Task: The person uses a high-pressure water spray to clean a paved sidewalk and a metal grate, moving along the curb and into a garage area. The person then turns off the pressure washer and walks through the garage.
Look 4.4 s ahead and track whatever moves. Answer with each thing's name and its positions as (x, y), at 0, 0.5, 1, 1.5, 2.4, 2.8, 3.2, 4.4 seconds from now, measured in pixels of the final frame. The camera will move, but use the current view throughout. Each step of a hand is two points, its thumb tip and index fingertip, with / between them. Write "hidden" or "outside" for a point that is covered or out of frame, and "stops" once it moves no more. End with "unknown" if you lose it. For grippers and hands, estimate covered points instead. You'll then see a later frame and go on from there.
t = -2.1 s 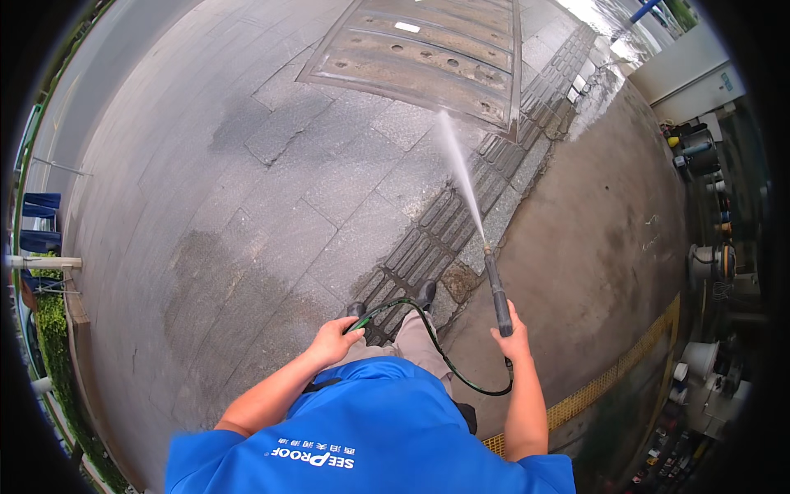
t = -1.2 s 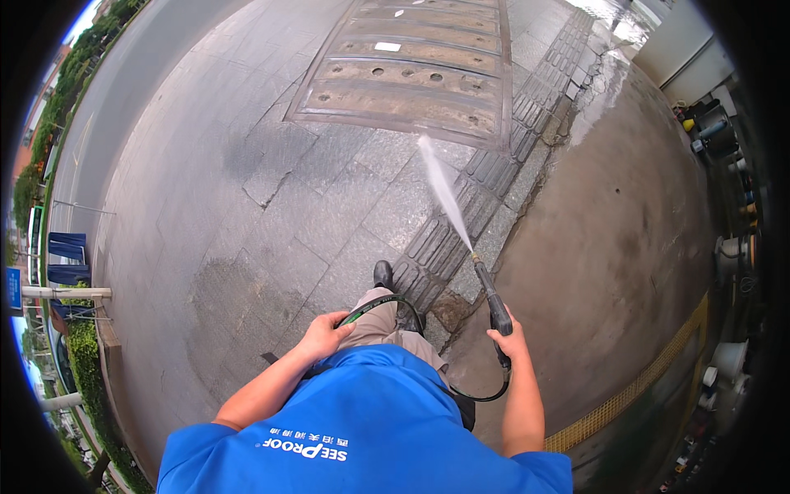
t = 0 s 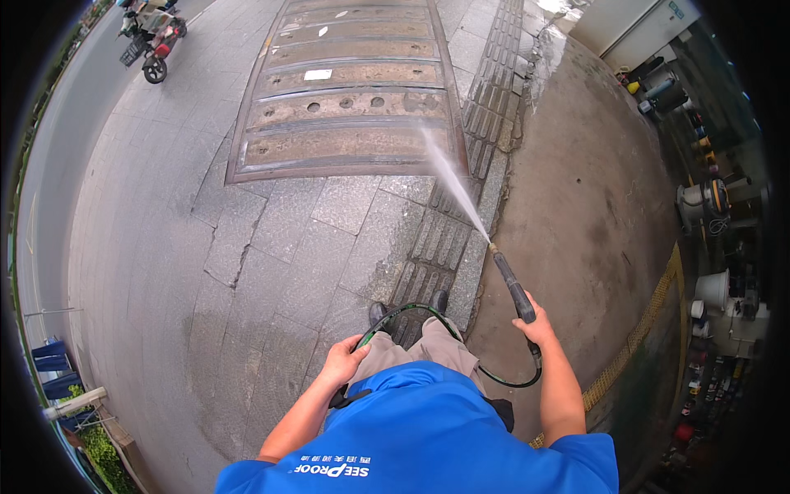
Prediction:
black pressure washer spray gun: (518, 296) (594, 270) (596, 219) (605, 159) (574, 132) (551, 120) (534, 106) (526, 57)
black and green pressure hose: (415, 305) (480, 233) (528, 181) (524, 130) (509, 95) (510, 101) (498, 103) (488, 79)
left hand: (370, 347)/(370, 340) (442, 263)/(436, 260) (510, 197)/(497, 198) (505, 138)/(496, 141) (500, 101)/(492, 105) (504, 109)/(497, 113) (492, 113)/(484, 118) (478, 93)/(471, 99)
right hand: (515, 320)/(526, 289) (586, 286)/(589, 283) (593, 236)/(595, 240) (601, 171)/(605, 176) (582, 146)/(581, 146) (564, 135)/(553, 115) (550, 118)/(532, 98) (536, 68)/(530, 53)

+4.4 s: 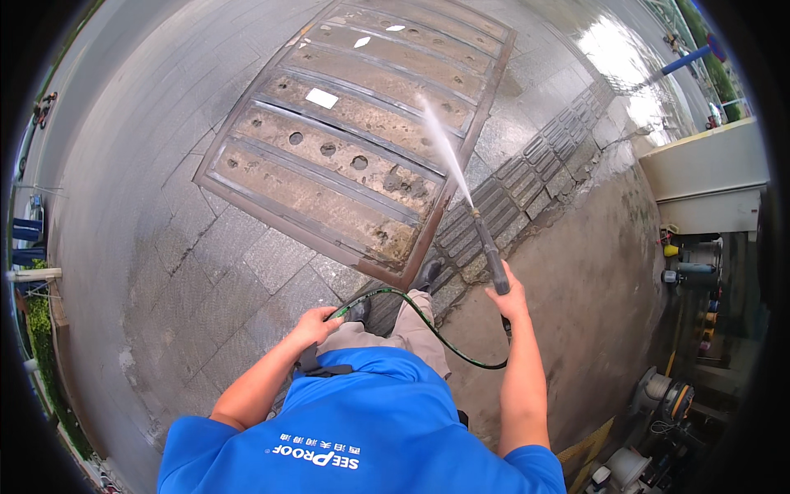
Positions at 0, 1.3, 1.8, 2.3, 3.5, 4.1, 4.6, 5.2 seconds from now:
black pressure washer spray gun: (494, 263) (495, 118) (605, 141) (645, 181) (665, 147) (678, 141) (672, 126) (668, 103)
black and green pressure hose: (389, 290) (460, 170) (527, 103) (571, 90) (618, 96) (637, 91) (648, 96) (639, 78)
left hand: (342, 321)/(339, 315) (441, 199)/(428, 210) (499, 100)/(494, 108) (554, 84)/(550, 87) (609, 86)/(607, 88) (631, 82)/(629, 84) (644, 87)/(644, 89) (638, 75)/(637, 77)
right hand: (489, 291)/(505, 258) (504, 140)/(503, 111) (602, 151)/(606, 148) (641, 183)/(640, 187) (664, 151)/(664, 153) (676, 142)/(676, 145) (674, 129)/(674, 131) (670, 106)/(669, 107)

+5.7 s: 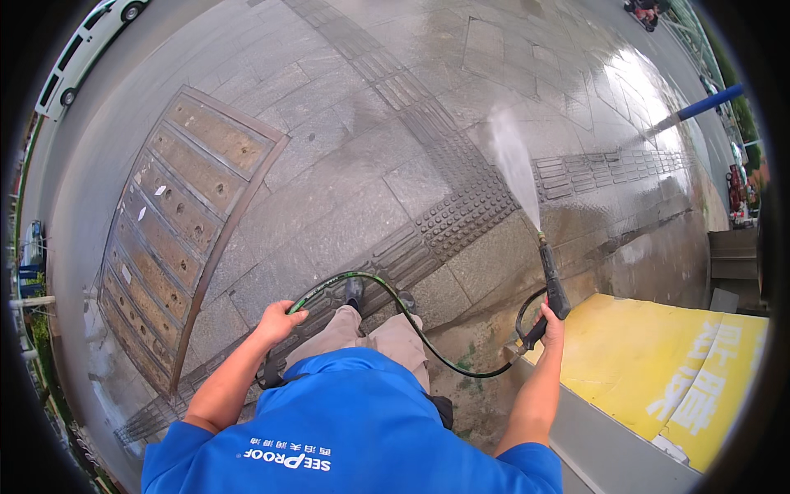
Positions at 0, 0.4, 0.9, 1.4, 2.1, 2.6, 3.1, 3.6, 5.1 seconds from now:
black pressure washer spray gun: (554, 291) (545, 277) (520, 296) (415, 308) (278, 324) (281, 216) (477, 188) (483, 130) (499, 13)
black and green pressure hose: (364, 274) (396, 318) (394, 343) (367, 349) (304, 347) (279, 305) (317, 252) (347, 206) (357, 36)
left hand: (306, 315)/(301, 316) (349, 361)/(338, 352) (371, 368)/(361, 356) (347, 374)/(342, 368) (296, 373)/(295, 373) (262, 350)/(266, 352) (283, 298)/(284, 304) (298, 259)/(299, 275) (322, 60)/(325, 72)
right hand: (543, 305)/(544, 308) (546, 299)/(547, 295) (526, 322)/(527, 312) (442, 320)/(417, 296) (310, 320)/(276, 304) (300, 235)/(290, 204) (471, 204)/(477, 200) (483, 147)/(489, 148) (489, 15)/(493, 19)

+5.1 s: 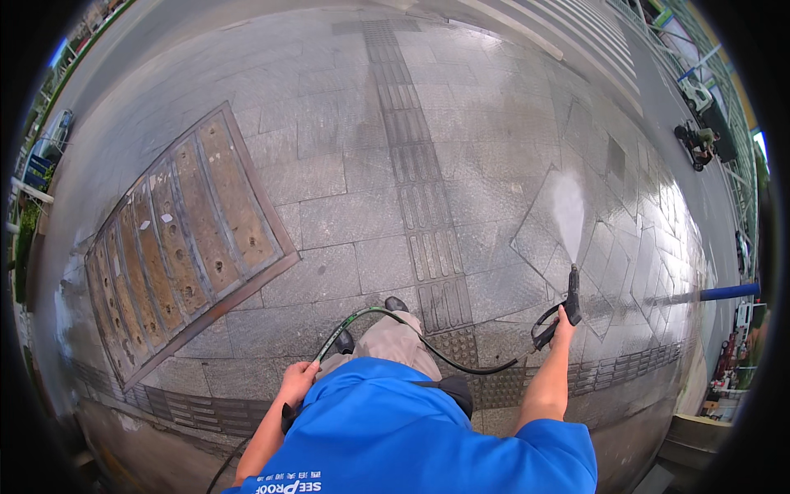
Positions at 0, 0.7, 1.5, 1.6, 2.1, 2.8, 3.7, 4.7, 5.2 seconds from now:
black pressure washer spray gun: (571, 304) (560, 219) (516, 250) (508, 250) (445, 260) (340, 259) (253, 196) (375, 123) (420, 91)
black and green pressure hose: (377, 310) (412, 283) (398, 300) (394, 301) (382, 322) (335, 329) (254, 297) (269, 195) (292, 130)
left hand: (315, 362)/(317, 373) (359, 344)/(361, 355) (365, 333)/(363, 347) (366, 332)/(362, 344) (363, 343)/(359, 353) (323, 355)/(327, 364) (238, 346)/(247, 359) (237, 224)/(241, 238) (246, 148)/(247, 161)
right hand: (559, 303)/(559, 307) (552, 229)/(554, 235) (512, 270)/(516, 256) (506, 273)/(509, 253) (466, 276)/(454, 248) (371, 267)/(347, 246) (268, 211)/(261, 186) (370, 140)/(382, 126) (411, 103)/(418, 105)

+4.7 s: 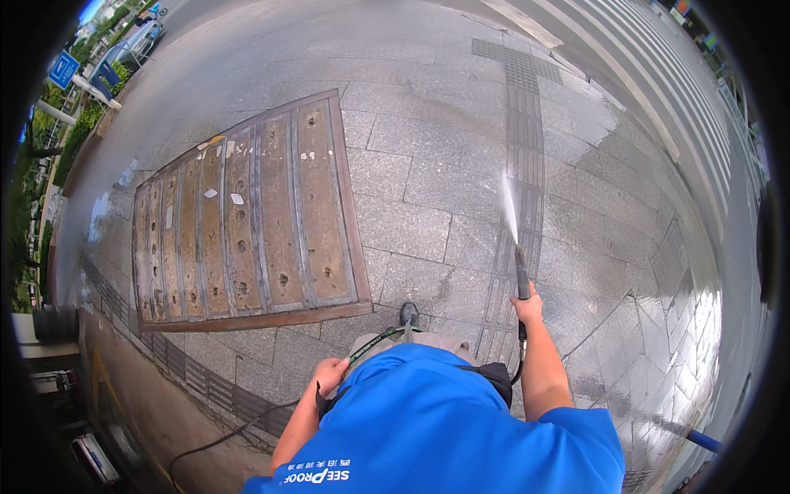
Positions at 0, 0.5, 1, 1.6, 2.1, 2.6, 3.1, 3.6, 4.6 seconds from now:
black pressure washer spray gun: (522, 277) (579, 256) (616, 197) (626, 141) (606, 115) (594, 128) (561, 126) (523, 126) (468, 43)
black and green pressure hose: (389, 332) (433, 251) (493, 159) (527, 113) (534, 115) (535, 115) (536, 128) (513, 132) (451, 96)
left hand: (347, 359)/(347, 371) (375, 266)/(371, 281) (440, 159)/(438, 175) (495, 119)/(498, 132) (518, 125)/(521, 138) (522, 127)/(524, 141) (524, 136)/(523, 150) (502, 141)/(500, 156) (436, 122)/(438, 135)
right hand: (511, 298)/(528, 281) (566, 270)/(571, 274) (607, 205)/(610, 210) (620, 146)/(622, 151) (602, 123)/(605, 128) (593, 135)/(595, 138) (574, 139)/(566, 123) (544, 135)/(527, 119) (477, 55)/(473, 41)

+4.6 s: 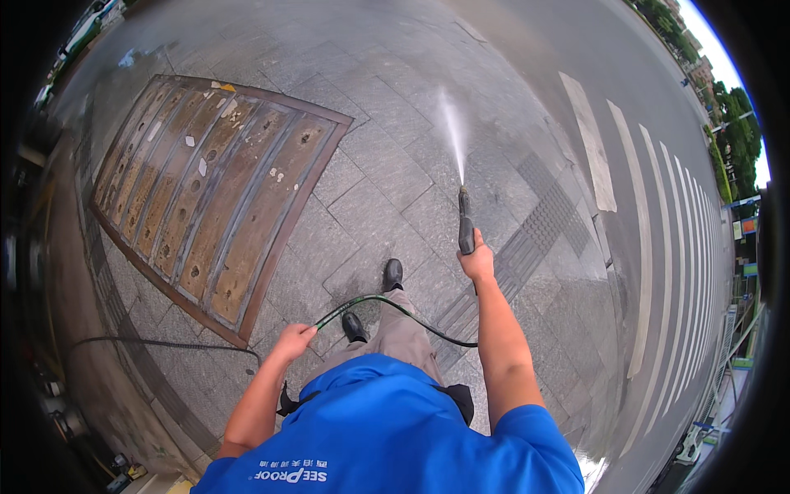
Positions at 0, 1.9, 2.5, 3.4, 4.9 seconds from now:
black pressure washer spray gun: (465, 227) (481, 187) (221, 119) (148, 79) (170, 38)
black and green pressure hose: (370, 296) (292, 201) (174, 212) (120, 178) (112, 100)
left hand: (315, 329)/(314, 336) (255, 230)/(256, 239) (135, 281)/(132, 289) (77, 235)/(75, 242) (83, 124)/(80, 131)
right hand: (461, 253)/(477, 227) (467, 195)/(476, 191) (225, 129)/(229, 113) (145, 89)/(155, 79) (163, 44)/(173, 39)

